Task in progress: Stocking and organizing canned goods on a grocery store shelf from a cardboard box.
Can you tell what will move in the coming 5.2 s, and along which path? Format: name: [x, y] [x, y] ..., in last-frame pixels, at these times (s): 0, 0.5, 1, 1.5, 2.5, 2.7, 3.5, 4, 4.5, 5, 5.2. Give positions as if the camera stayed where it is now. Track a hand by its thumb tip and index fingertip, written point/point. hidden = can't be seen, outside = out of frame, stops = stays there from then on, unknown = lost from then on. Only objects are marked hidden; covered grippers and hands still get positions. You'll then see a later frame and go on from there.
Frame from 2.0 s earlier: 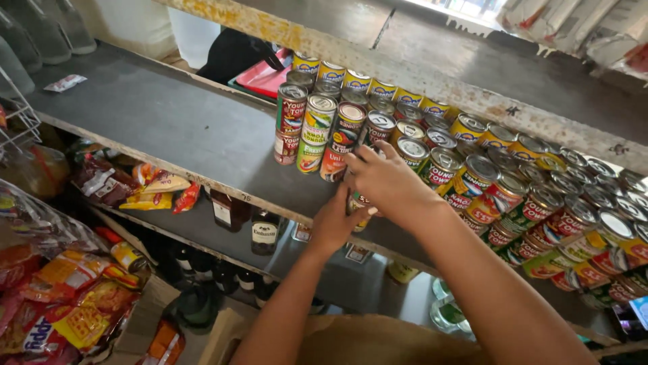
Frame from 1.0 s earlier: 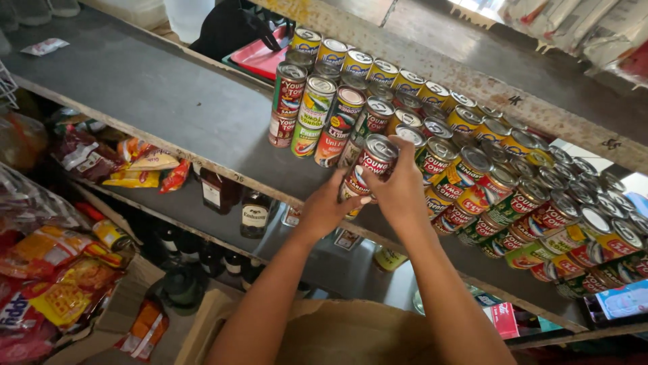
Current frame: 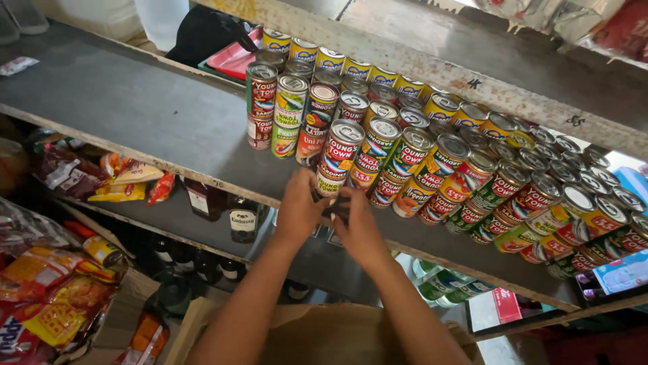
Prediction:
red Young's Town sardine can: [340, 150] [350, 142] [357, 136] [343, 131] [349, 136] stops
pale yellow-green Young's Town can: [328, 186] [335, 178] [338, 171] [329, 172] stops
open brown cardboard box: [326, 340] [326, 340] [326, 340] [326, 340] [326, 340] outside outside outside stops
left hand: [332, 198]/[314, 181] [336, 194]/[322, 176] [337, 196]/[331, 177] [321, 199]/[322, 169] [333, 353]/[352, 301] outside outside [354, 156]/[370, 129] [343, 141]/[353, 122] [353, 142]/[355, 113] [355, 139]/[354, 108]
right hand: [334, 217]/[342, 189] [336, 216]/[347, 185] [339, 210]/[346, 185] [323, 210]/[330, 184] [363, 287]/[363, 250] [397, 304]/[393, 277] [406, 303]/[407, 284] [441, 172]/[435, 146] [387, 158]/[393, 132] [380, 151]/[389, 130] [386, 149]/[396, 135]

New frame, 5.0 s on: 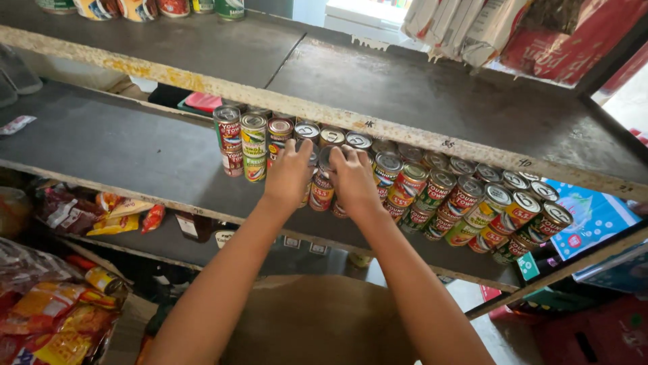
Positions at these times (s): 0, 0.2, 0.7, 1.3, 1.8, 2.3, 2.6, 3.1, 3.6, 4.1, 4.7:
green sardine can with a purple-tinted end: [326, 162] [328, 162] [329, 162] [345, 197] [299, 338] [258, 333] [260, 340] outside outside outside outside
left hand: [309, 169]/[307, 145] [310, 167]/[304, 142] [310, 155]/[308, 135] [314, 194]/[315, 162] outside/[298, 318] [246, 351]/[255, 326] [244, 347]/[251, 328] outside/[259, 364] outside outside outside
right hand: [331, 175]/[334, 157] [336, 173]/[339, 161] [337, 171]/[342, 156] [348, 205]/[361, 187] [303, 358]/[311, 326] outside/[276, 337] outside/[270, 335] outside/[288, 346] outside outside outside

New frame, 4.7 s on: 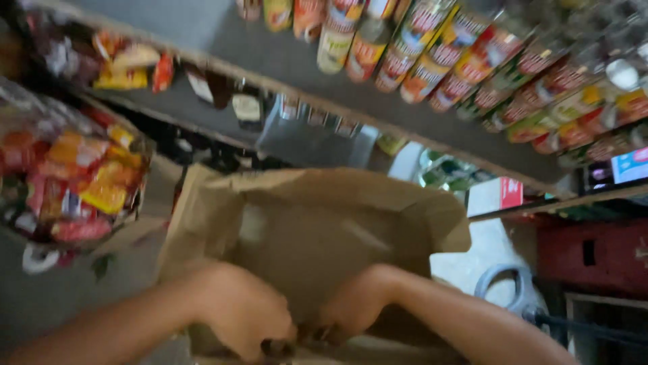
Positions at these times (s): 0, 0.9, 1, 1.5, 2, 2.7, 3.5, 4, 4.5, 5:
red Young's Town sardine can: [345, 10] [332, 9] [335, 15] [381, 97] [338, 271] [290, 323] [283, 341] [289, 349] stops
green sardine can with a purple-tinted end: [280, 349] [262, 347] [260, 346] [250, 345] stops
green Young's Town can with a gold pull-tab lid: [418, 27] [418, 27] [418, 27] [418, 27] [418, 27] [418, 27] [418, 27] [418, 27] [418, 27] [428, 52]
left hand: [258, 363]/[268, 350] [319, 21]/outside [323, 24]/outside [348, 108]/[365, 66] [319, 297]/[324, 276] [252, 329]/[251, 328] [252, 331]/[249, 330] [268, 317]/[260, 314] [352, 135]/[369, 116] [412, 65]/[423, 25]
right hand: [334, 351]/[303, 349] [343, 31]/outside [343, 36]/outside [385, 109]/[394, 61] [365, 288]/[357, 234] [306, 352]/[294, 306] [302, 351]/[286, 328] [314, 322]/[305, 299] [413, 146]/[406, 130] [437, 66]/[442, 38]

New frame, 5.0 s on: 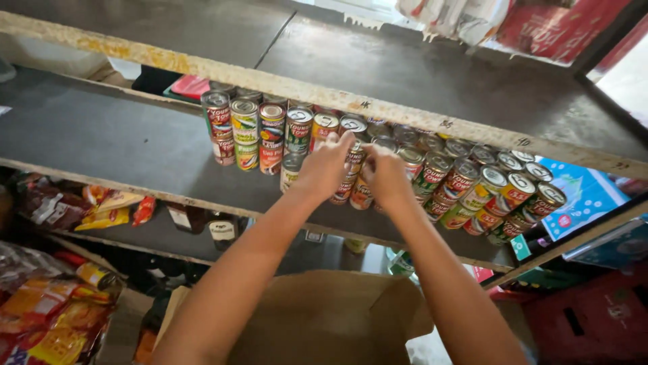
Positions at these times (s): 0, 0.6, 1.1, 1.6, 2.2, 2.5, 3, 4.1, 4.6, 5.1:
green Young's Town can with a gold pull-tab lid: [355, 156] [363, 165] [347, 298] outside outside outside outside stops
yellow Young's Town can: hidden hidden hidden hidden hidden hidden hidden [382, 160] [387, 162] [392, 269]
left hand: [347, 165]/[349, 140] [363, 175]/[350, 149] [360, 315]/[352, 263] outside outside outside outside [374, 175]/[365, 133] [371, 175]/[373, 142] [382, 291]/[383, 242]
right hand: [366, 164]/[365, 146] [361, 197]/[380, 150] [360, 327]/[366, 275] outside outside outside outside [391, 175]/[394, 158] [387, 180]/[402, 156] [385, 291]/[394, 245]

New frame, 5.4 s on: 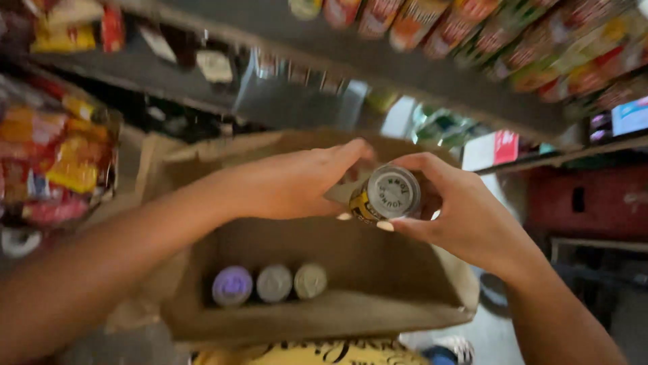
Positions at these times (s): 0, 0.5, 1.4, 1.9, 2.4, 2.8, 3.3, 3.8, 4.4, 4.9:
yellow Young's Town can: [386, 195] [350, 258] [339, 275] [345, 285] stops
red and yellow 555 can: outside outside outside outside outside outside outside [448, 182] [388, 263] [376, 275]
left hand: [347, 219]/[367, 167] [302, 272]/[307, 259] [300, 270]/[317, 256] [368, 151]/[383, 144] outside outside [540, 9]/outside [451, 203]/[449, 160] [364, 271]/[369, 243] [344, 289]/[354, 267]
right hand: [387, 224]/[394, 165] [358, 278]/[354, 240] [359, 276]/[345, 241] [423, 155]/[414, 125] outside [493, 6]/outside [502, 32]/outside [435, 206]/[455, 153] [392, 286]/[391, 240] [389, 289]/[386, 259]

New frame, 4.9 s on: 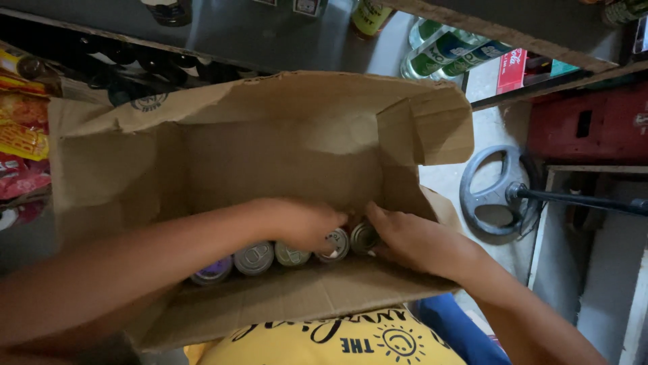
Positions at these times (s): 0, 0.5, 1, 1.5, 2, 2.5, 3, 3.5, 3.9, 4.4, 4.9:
red and yellow 555 can: [363, 237] [366, 249] [376, 256] stops
dark green Young's Town can with a pull-tab lid: outside outside outside outside outside outside [456, 231] [423, 239] [415, 240] [407, 247] [389, 237]
left hand: [330, 253]/[340, 227] [327, 246]/[330, 224] [424, 57]/[462, 3] outside outside [644, 30]/outside [427, 238]/[441, 191] [388, 260]/[397, 216] [382, 247]/[391, 216] [350, 241]/[387, 216] [348, 241]/[356, 231]
right hand: [378, 250]/[374, 218] [374, 243]/[363, 207] [512, 36]/outside outside outside [590, 55]/outside [434, 256]/[443, 189] [436, 264]/[426, 207] [427, 263]/[420, 215] [417, 253]/[409, 224] [397, 229]/[386, 209]

